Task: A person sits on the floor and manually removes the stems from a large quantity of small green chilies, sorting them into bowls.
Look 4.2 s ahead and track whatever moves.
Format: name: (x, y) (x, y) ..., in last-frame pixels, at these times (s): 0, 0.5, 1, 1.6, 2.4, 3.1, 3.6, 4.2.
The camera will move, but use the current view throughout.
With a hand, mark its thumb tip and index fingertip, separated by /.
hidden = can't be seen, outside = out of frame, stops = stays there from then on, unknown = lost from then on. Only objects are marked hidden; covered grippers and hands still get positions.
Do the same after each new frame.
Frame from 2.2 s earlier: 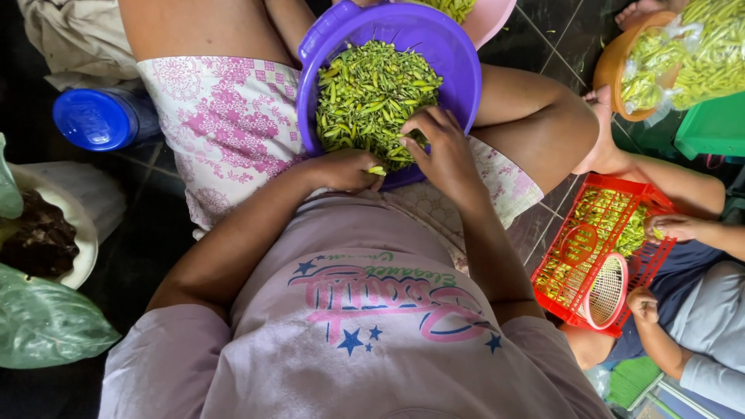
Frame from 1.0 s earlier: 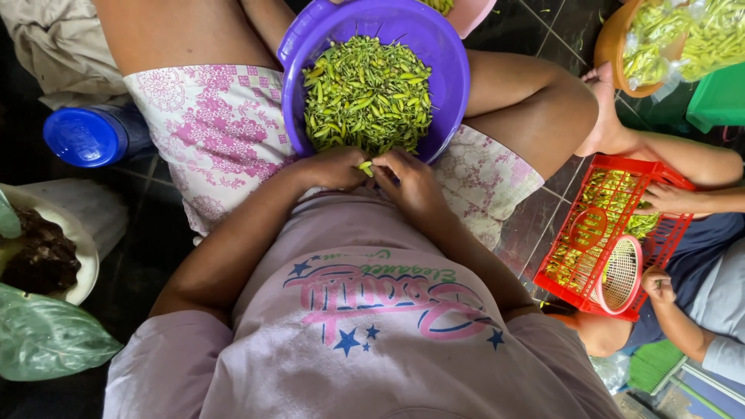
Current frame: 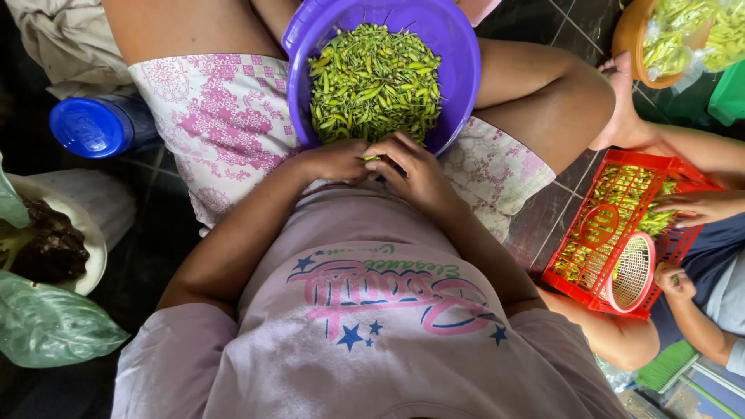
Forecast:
small green chili: hidden hidden hidden (406, 132) (376, 160) (379, 161) hidden hidden
left hand: (369, 171)/(359, 183) (370, 173)/(378, 186) (369, 175)/(379, 184) (374, 170)/(380, 181) (373, 172)/(363, 184) stops
right hand: (369, 162)/(366, 150) (448, 58)/(453, 26) (394, 107)/(391, 102) (409, 130)/(395, 122) (379, 173)/(380, 172) (381, 101)/(382, 97) (380, 158)/(380, 151) (406, 125)/(397, 115)

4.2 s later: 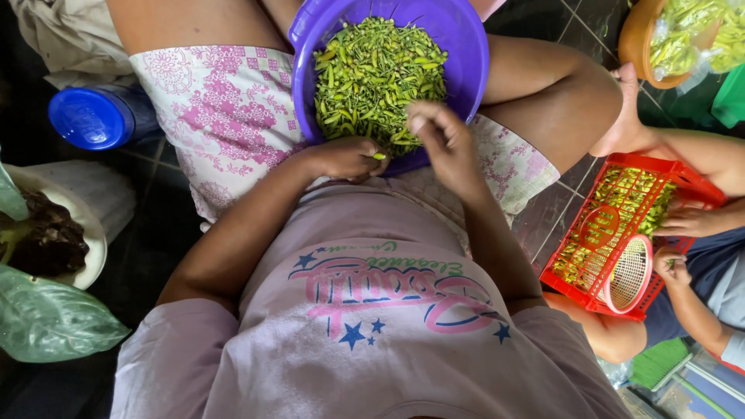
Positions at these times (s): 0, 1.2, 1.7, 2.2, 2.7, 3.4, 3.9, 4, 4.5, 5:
small green chili: (380, 156) (405, 135) hidden hidden hidden hidden hidden hidden hidden hidden
small green chili: hidden hidden hidden (395, 160) (381, 160) (381, 154) hidden hidden hidden hidden
left hand: (379, 165)/(370, 178) (379, 162)/(375, 180) (379, 167)/(374, 183) (382, 170)/(380, 178) (375, 167)/(369, 184) (375, 166)/(369, 178) (379, 171)/(387, 179) (379, 173)/(386, 180) (383, 170)/(384, 184) (385, 166)/(391, 174)
right hand: (413, 123)/(403, 113) (404, 140)/(403, 129) (405, 161)/(405, 149) (409, 163)/(406, 159) (383, 162)/(386, 157) (374, 161)/(376, 151) outside outside (378, 119)/(377, 107) (407, 147)/(404, 134)

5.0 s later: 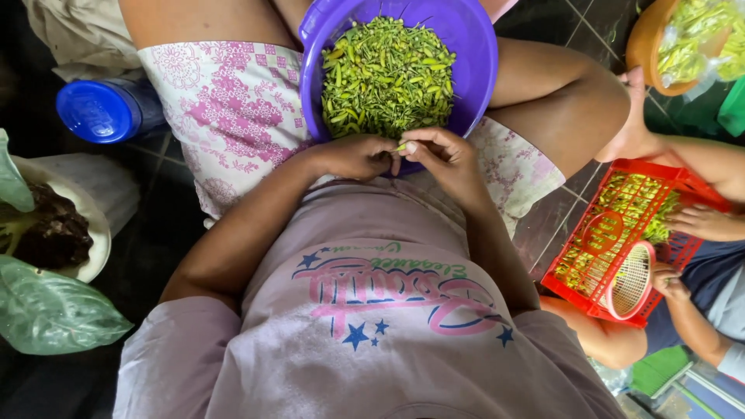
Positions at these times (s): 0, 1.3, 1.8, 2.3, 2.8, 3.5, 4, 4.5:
small green chili: (402, 147) (403, 151) (391, 152) (391, 160) (390, 158) hidden hidden hidden
left hand: (386, 165)/(393, 174) (386, 156)/(396, 167) (382, 161)/(388, 174) (384, 164)/(378, 176) (381, 163)/(382, 176) (384, 153)/(389, 169) stops
right hand: (409, 147)/(406, 133) (412, 155)/(409, 146) (396, 155)/(398, 151) (440, 110)/(447, 79) (436, 94)/(436, 91) (399, 147)/(396, 145) (402, 148)/(402, 147) (428, 92)/(433, 82)

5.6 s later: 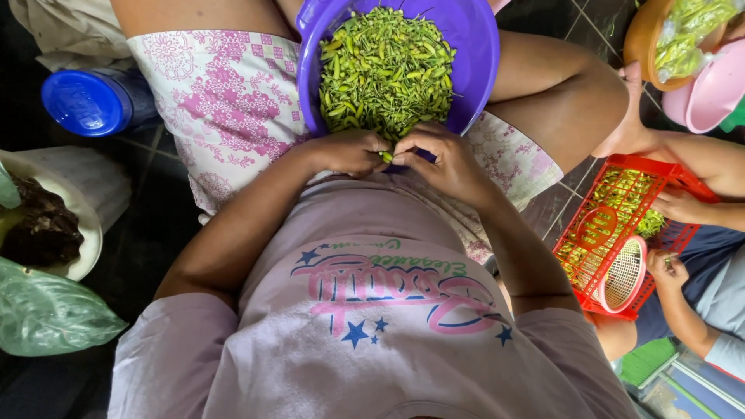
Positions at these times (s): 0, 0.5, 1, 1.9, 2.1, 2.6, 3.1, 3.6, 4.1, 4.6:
left hand: (374, 161)/(371, 174) (377, 157)/(371, 172) (378, 155)/(384, 171) (379, 167)/(384, 178) (378, 167)/(385, 178) (382, 161)/(386, 176) (383, 154)/(397, 161) (381, 160)/(371, 179) (386, 146)/(403, 123) (377, 156)/(390, 163)
right hand: (394, 158)/(394, 155) (388, 160)/(378, 147) (402, 153)/(395, 140) (433, 104)/(428, 80) (433, 96)/(426, 86) (437, 100)/(431, 91) (401, 143)/(394, 141) (386, 152)/(388, 149) (401, 142)/(402, 135) (396, 144)/(391, 141)

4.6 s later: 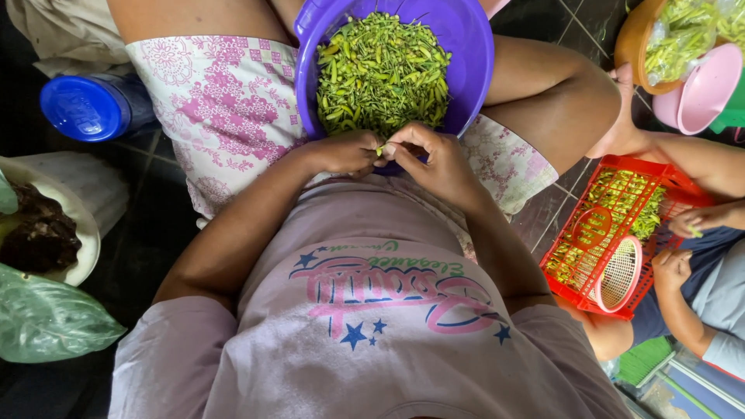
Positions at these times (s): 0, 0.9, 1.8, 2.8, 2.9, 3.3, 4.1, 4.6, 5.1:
small green chili: hidden (425, 111) (379, 144) hidden hidden hidden hidden hidden hidden
small green chili: hidden hidden hidden hidden (436, 112) (421, 123) (379, 153) (379, 154) hidden
left hand: (375, 158)/(388, 165) (381, 155)/(373, 169) (378, 155)/(375, 174) (378, 157)/(382, 173) (377, 157)/(383, 174) (379, 155)/(384, 170) (379, 159)/(363, 179) (377, 164)/(376, 175) (379, 160)/(375, 174)
right hand: (393, 145)/(388, 143) (431, 122)/(424, 98) (378, 152)/(381, 135) (438, 116)/(432, 100) (440, 127)/(433, 105) (425, 127)/(422, 115) (400, 147)/(398, 144) (416, 98)/(415, 71) (396, 150)/(394, 141)

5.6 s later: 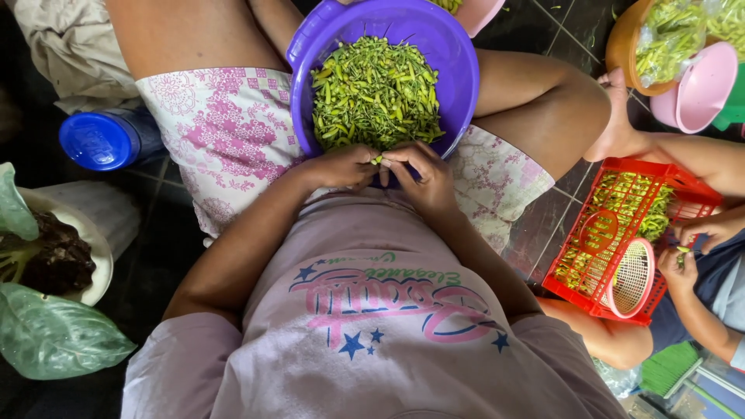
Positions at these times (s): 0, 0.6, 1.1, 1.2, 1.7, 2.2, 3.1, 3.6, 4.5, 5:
small green chili: hidden hidden hidden hidden (387, 161) (411, 125) hidden hidden hidden hidden
small green chili: hidden hidden hidden hidden hidden hidden (405, 114) (385, 154) (377, 165) (377, 168)
right hand: (384, 161)/(383, 156) (375, 170)/(377, 165) (422, 117)/(434, 79) (406, 111)/(404, 91) (373, 169)/(376, 152) (424, 139)/(425, 128) (413, 128)/(408, 101) (380, 161)/(382, 147) (380, 161)/(380, 159) (426, 113)/(455, 70)

